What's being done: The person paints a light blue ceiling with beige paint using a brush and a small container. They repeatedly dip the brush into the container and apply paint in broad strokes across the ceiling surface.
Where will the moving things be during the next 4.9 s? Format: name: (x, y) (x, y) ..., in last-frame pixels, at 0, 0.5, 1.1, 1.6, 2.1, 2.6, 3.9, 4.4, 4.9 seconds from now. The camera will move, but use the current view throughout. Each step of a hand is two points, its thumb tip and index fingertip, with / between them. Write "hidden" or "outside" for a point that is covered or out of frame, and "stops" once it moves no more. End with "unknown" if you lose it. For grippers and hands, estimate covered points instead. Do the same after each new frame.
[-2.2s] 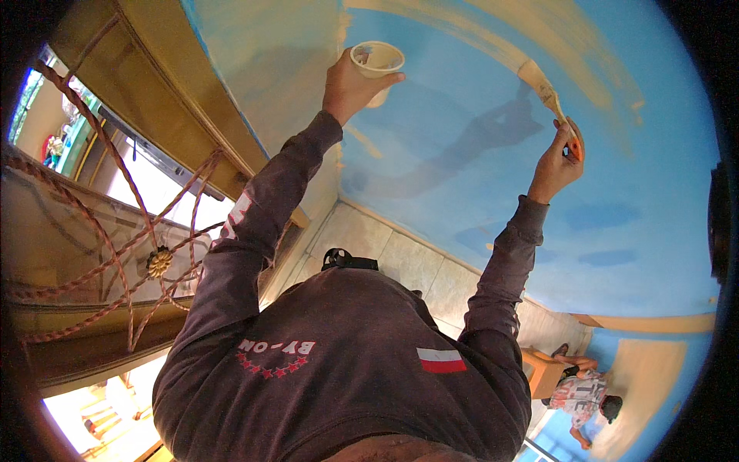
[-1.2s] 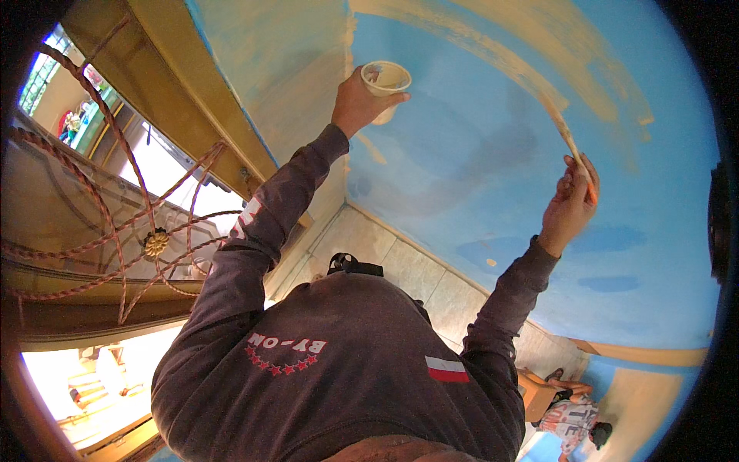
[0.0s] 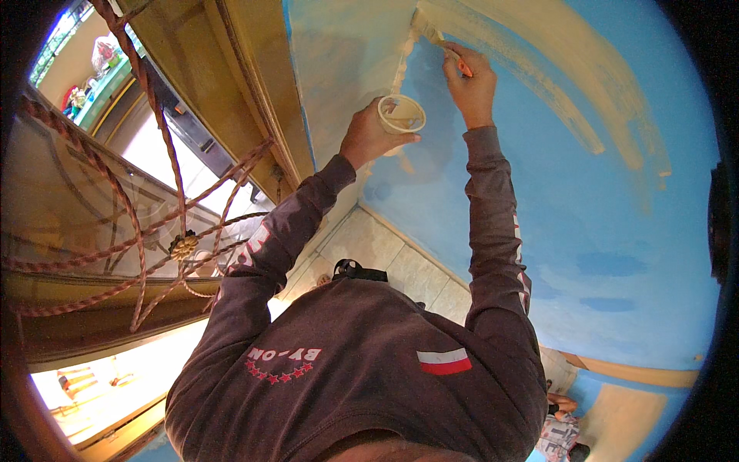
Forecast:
small plastic paint cup: (401, 115) (403, 115) (407, 115) (403, 112) (405, 112) (418, 116) (438, 134) (455, 146) (441, 146)
paintbrush with orange handle: (441, 44) (478, 71) (456, 34) (469, 34) (471, 23) (492, 39) (564, 103) (608, 167) (504, 77)
left hand: (418, 139)/(395, 103) (421, 138)/(400, 102) (422, 139)/(403, 102) (420, 135)/(399, 97) (421, 134)/(401, 98) (433, 139)/(418, 104) (448, 158)/(438, 120) (462, 171)/(455, 132) (451, 173)/(441, 133)
right hand: (447, 57)/(448, 44) (482, 89)/(483, 75) (455, 42)/(455, 28) (465, 41)/(468, 26) (476, 38)/(478, 24) (499, 59)/(502, 44) (570, 121)/(573, 108) (611, 184)/(612, 173) (511, 94)/(510, 80)

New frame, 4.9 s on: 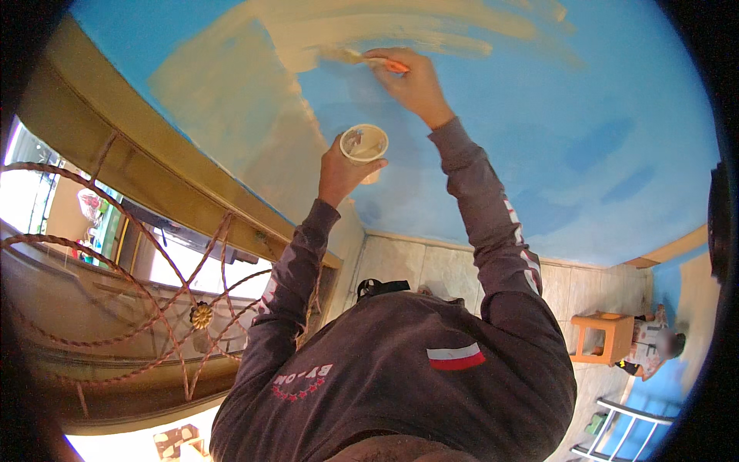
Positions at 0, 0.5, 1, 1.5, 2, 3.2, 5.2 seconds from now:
small plastic paint cup: (364, 146) (345, 151) (365, 146) (384, 144) (381, 143) (377, 154) (395, 147)
paintbrush with orange handle: (361, 59) (329, 56) (442, 56) (526, 80) (551, 95) (477, 68) (504, 64)
left hand: (384, 162)/(359, 135) (366, 164)/(340, 141) (384, 161)/(359, 134) (403, 162)/(378, 130) (399, 161)/(377, 131) (397, 172)/(371, 139) (412, 166)/(390, 133)
right hand: (375, 68)/(369, 57) (339, 64)/(334, 55) (455, 69)/(451, 56) (539, 95)/(538, 85) (566, 112)/(564, 101) (498, 85)/(490, 72) (525, 80)/(525, 72)

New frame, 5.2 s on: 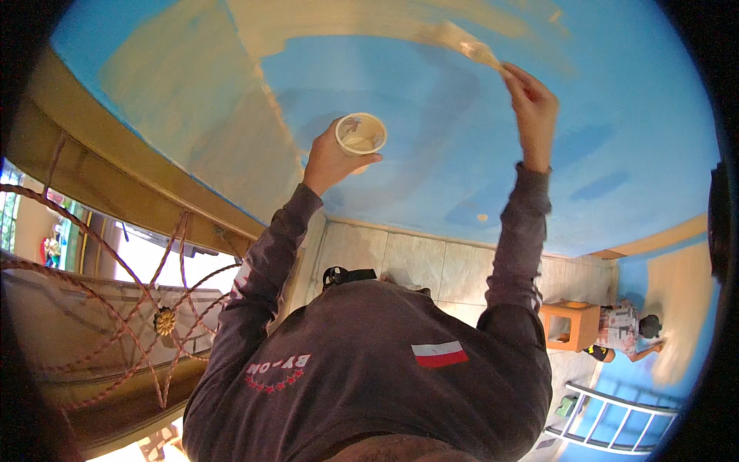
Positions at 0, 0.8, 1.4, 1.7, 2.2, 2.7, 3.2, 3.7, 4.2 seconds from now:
small plastic paint cup: (360, 136) (356, 135) (349, 134) (337, 137) (343, 137) (343, 150) (304, 167) (303, 187) (295, 197)
paintbrush with orange handle: (485, 57) (541, 74) (403, 49) (422, 58) (546, 106) (414, 81) (328, 132) (325, 115) (300, 86)
left hand: (378, 157)/(356, 122) (375, 156)/(350, 119) (369, 157)/(343, 120) (358, 158)/(331, 123) (359, 159)/(335, 124) (361, 171)/(333, 135) (325, 182)/(294, 154) (323, 203)/(293, 176) (315, 212)/(285, 186)
right hand: (506, 75)/(506, 67) (556, 88)/(558, 83) (429, 60)/(427, 52) (444, 69)/(445, 62) (557, 122)/(560, 116) (440, 98)/(441, 89) (345, 123)/(348, 118) (346, 114)/(345, 109) (312, 86)/(315, 82)

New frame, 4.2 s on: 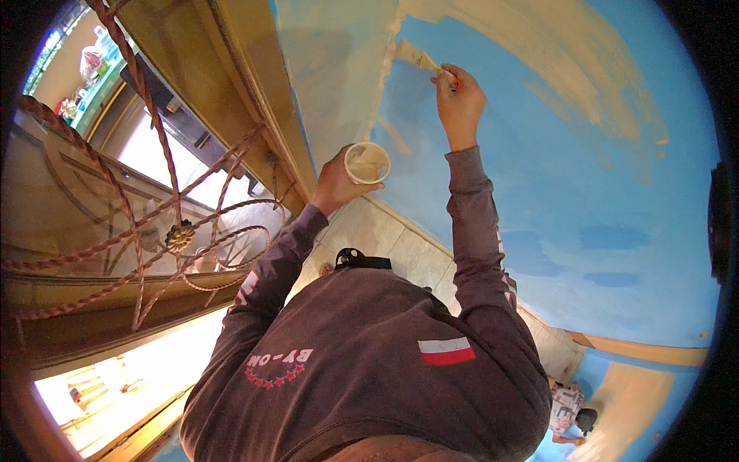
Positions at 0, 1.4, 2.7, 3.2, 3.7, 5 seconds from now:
small plastic paint cup: (367, 163) (391, 183) (399, 187) (399, 189) (403, 190) (448, 203)
paintbrush with orange handle: (428, 65) (426, 185) (421, 181) (419, 181) (423, 182) (480, 212)
left hand: (381, 186)/(361, 147) (403, 207)/(392, 167) (409, 213)/(398, 168) (411, 215)/(400, 168) (412, 215)/(402, 168) (449, 228)/(457, 190)
right hand: (441, 72)/(443, 69) (443, 184)/(449, 182) (426, 178)/(430, 171) (423, 179)/(426, 172) (425, 178)/(430, 172) (484, 212)/(488, 209)

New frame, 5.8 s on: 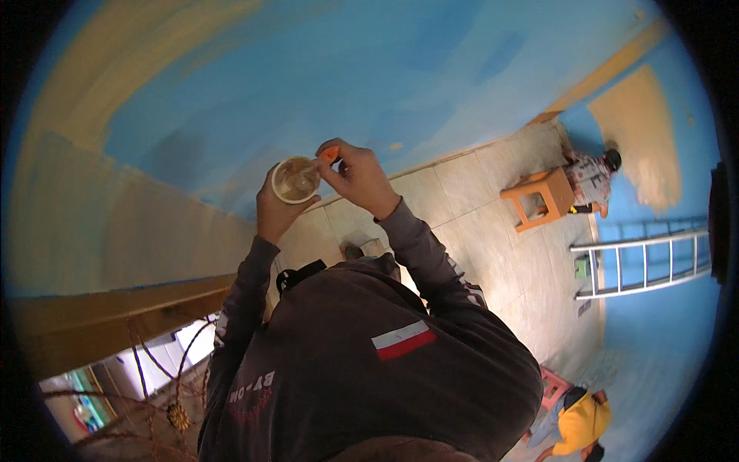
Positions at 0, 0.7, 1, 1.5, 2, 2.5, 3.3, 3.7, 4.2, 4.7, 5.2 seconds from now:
small plastic paint cup: (296, 180) (288, 180) (296, 183) (299, 190) (299, 190) (286, 188) (269, 189) (256, 191) (242, 191) (222, 198) (158, 169)
paintbrush with orange handle: (313, 166) (316, 158) (310, 164) (310, 171) (307, 173) (308, 167) (290, 169) (280, 169) (268, 166) (257, 163) (174, 128)
left hand: (319, 196)/(291, 163) (313, 196)/(279, 162) (319, 204)/(282, 165) (323, 209)/(287, 172) (324, 210)/(289, 171) (311, 206)/(273, 171) (294, 203)/(255, 174) (282, 203)/(243, 176) (270, 201)/(230, 178) (248, 200)/(211, 186) (179, 160)/(152, 163)
right hand: (318, 162)/(322, 154) (326, 139)/(333, 140) (308, 154)/(315, 147) (305, 162)/(313, 154) (302, 165)/(310, 158) (310, 152)/(317, 149) (292, 150)/(299, 150) (286, 152)/(289, 155) (278, 144)/(281, 150) (276, 138)/(272, 145) (192, 110)/(187, 115)

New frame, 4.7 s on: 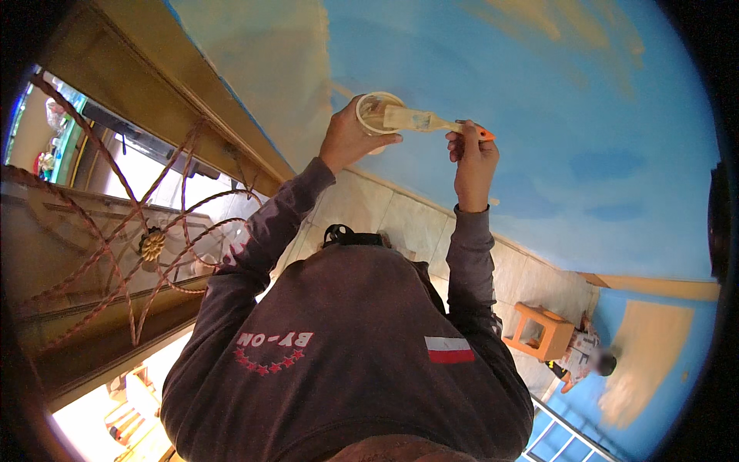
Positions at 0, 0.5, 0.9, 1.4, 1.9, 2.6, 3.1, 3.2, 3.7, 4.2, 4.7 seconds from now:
small plastic paint cup: (380, 115) (352, 43) (340, 38) (336, 49) (354, 50) (357, 55) (362, 57) (363, 58) (346, 74) (319, 83) (326, 82)
paintbrush with orange handle: (436, 122) (402, 33) outside (388, 5) (499, 50) (554, 95) (570, 116) (572, 118) (439, 36) outside outside
left hand: (401, 138)/(378, 99) (379, 56)/(348, 34) (363, 48)/(336, 30) (355, 60)/(332, 40) (375, 65)/(348, 39) (378, 72)/(353, 43) (381, 75)/(359, 44) (382, 78)/(359, 46) (363, 92)/(341, 62) (340, 98)/(314, 71) (345, 98)/(322, 71)
right hand: (469, 122)/(457, 122) (432, 38)/(420, 36) outside (397, 14)/(401, 7) (514, 70)/(514, 62) (563, 116)/(564, 109) (579, 138)/(579, 131) (582, 142)/(580, 133) (449, 46)/(443, 38) outside (387, 1)/outside

